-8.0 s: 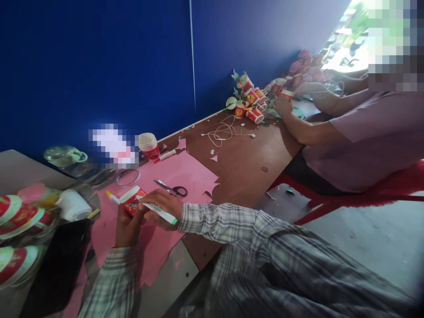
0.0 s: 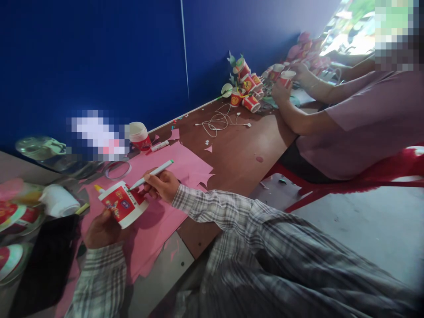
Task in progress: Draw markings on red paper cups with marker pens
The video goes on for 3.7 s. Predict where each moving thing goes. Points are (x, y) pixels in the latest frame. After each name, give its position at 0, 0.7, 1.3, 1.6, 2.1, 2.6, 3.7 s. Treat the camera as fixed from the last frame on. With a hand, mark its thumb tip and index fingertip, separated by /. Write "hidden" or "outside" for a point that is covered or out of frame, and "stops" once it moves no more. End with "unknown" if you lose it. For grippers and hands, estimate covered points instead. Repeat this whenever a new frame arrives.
red paper cup: (124, 204) (123, 204) (119, 204) (119, 202) (126, 201) (138, 203) (138, 202)
white marker with green end: (152, 175) (154, 175) (153, 179) (159, 164) (150, 178) (153, 176) (156, 171)
left hand: (112, 206)/(122, 189) (110, 208)/(118, 190) (105, 207)/(118, 188) (106, 205)/(120, 189) (118, 201)/(120, 190) (136, 207)/(132, 190) (150, 208)/(128, 187)
right hand: (142, 173)/(145, 184) (148, 178)/(146, 182) (149, 177)/(147, 181) (153, 164)/(148, 162) (143, 184)/(140, 167) (145, 181)/(144, 166) (148, 173)/(147, 161)

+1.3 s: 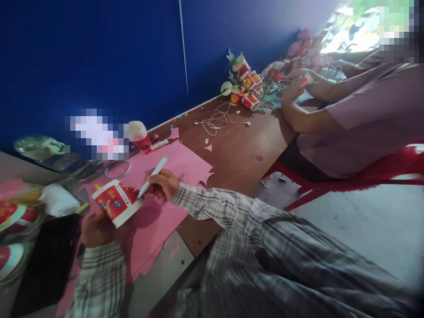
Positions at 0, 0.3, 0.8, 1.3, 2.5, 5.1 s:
red paper cup: (118, 203) (119, 201) (125, 200) (138, 202) (137, 201) (157, 193)
white marker with green end: (152, 178) (159, 163) (150, 177) (152, 175) (155, 170) (155, 165)
left hand: (104, 206)/(118, 187) (105, 204)/(120, 188) (118, 200)/(119, 189) (136, 206)/(132, 189) (150, 206)/(127, 186) (102, 197)/(99, 186)
right hand: (148, 176)/(146, 180) (153, 163)/(147, 161) (143, 183)/(140, 166) (145, 180)/(143, 165) (147, 172)/(146, 160) (152, 163)/(147, 161)

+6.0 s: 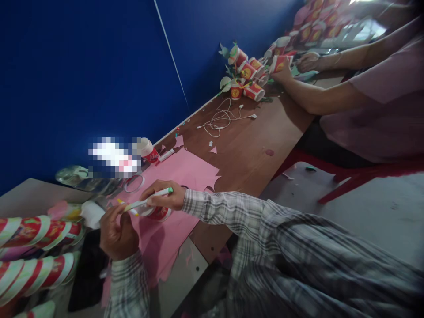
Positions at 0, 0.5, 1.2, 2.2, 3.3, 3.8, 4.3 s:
red paper cup: (158, 212) (158, 212) (151, 211) (137, 221) stops
white marker with green end: (150, 200) (150, 199) (159, 185) (152, 192) stops
white marker with yellow end: (131, 210) (131, 210) (131, 210) (131, 210) (116, 210) (75, 225) (64, 246)
yellow marker cap: (120, 201) (120, 201) (120, 201) (120, 201) (127, 189) (159, 169) (149, 189)
pale green marker cap: (125, 209) (127, 210) (152, 177) (143, 183) stops
left hand: (128, 216)/(124, 204) (130, 217)/(121, 203) (161, 215)/(141, 197) (134, 218)/(128, 207) (100, 232)/(119, 219) (80, 246)/(79, 225) (104, 232)/(96, 225)
right hand: (148, 200)/(140, 199) (149, 192)/(141, 193) (156, 181)/(165, 188) (160, 183)/(158, 176) (147, 183)/(147, 189) (163, 158)/(168, 182) (150, 186)/(146, 191)

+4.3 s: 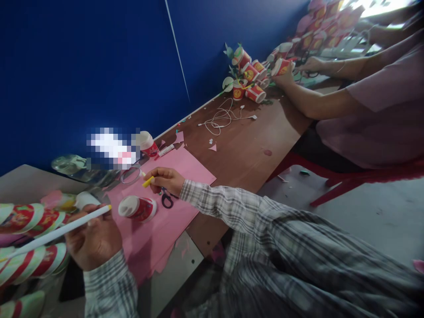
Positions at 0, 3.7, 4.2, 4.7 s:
white marker with yellow end: (61, 231) (147, 218) (148, 214) (149, 210)
yellow marker cap: (148, 181) (163, 179) stops
right hand: (150, 178)/(145, 182) (145, 223)/(137, 221) (146, 220)/(137, 218) (146, 217)/(139, 215)

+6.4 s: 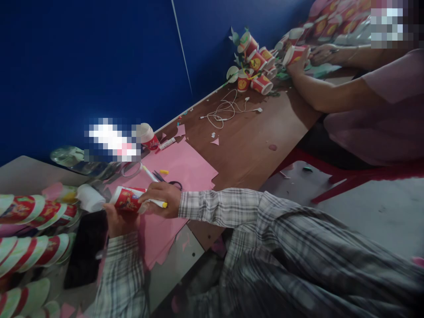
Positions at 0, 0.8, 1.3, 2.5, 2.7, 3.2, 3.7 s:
white marker with yellow end: (151, 201) (150, 210) (152, 203) (151, 213) (151, 213) (154, 204) (155, 201)
left hand: (106, 202)/(127, 190) (106, 205)/(126, 188) (105, 205)/(126, 190) (100, 208)/(119, 190) stops
right hand: (147, 204)/(140, 201) (146, 215)/(140, 215) (147, 205)/(141, 202) (146, 216)/(140, 215) (146, 218)/(140, 217) (147, 207)/(142, 204) (147, 204)/(142, 201)

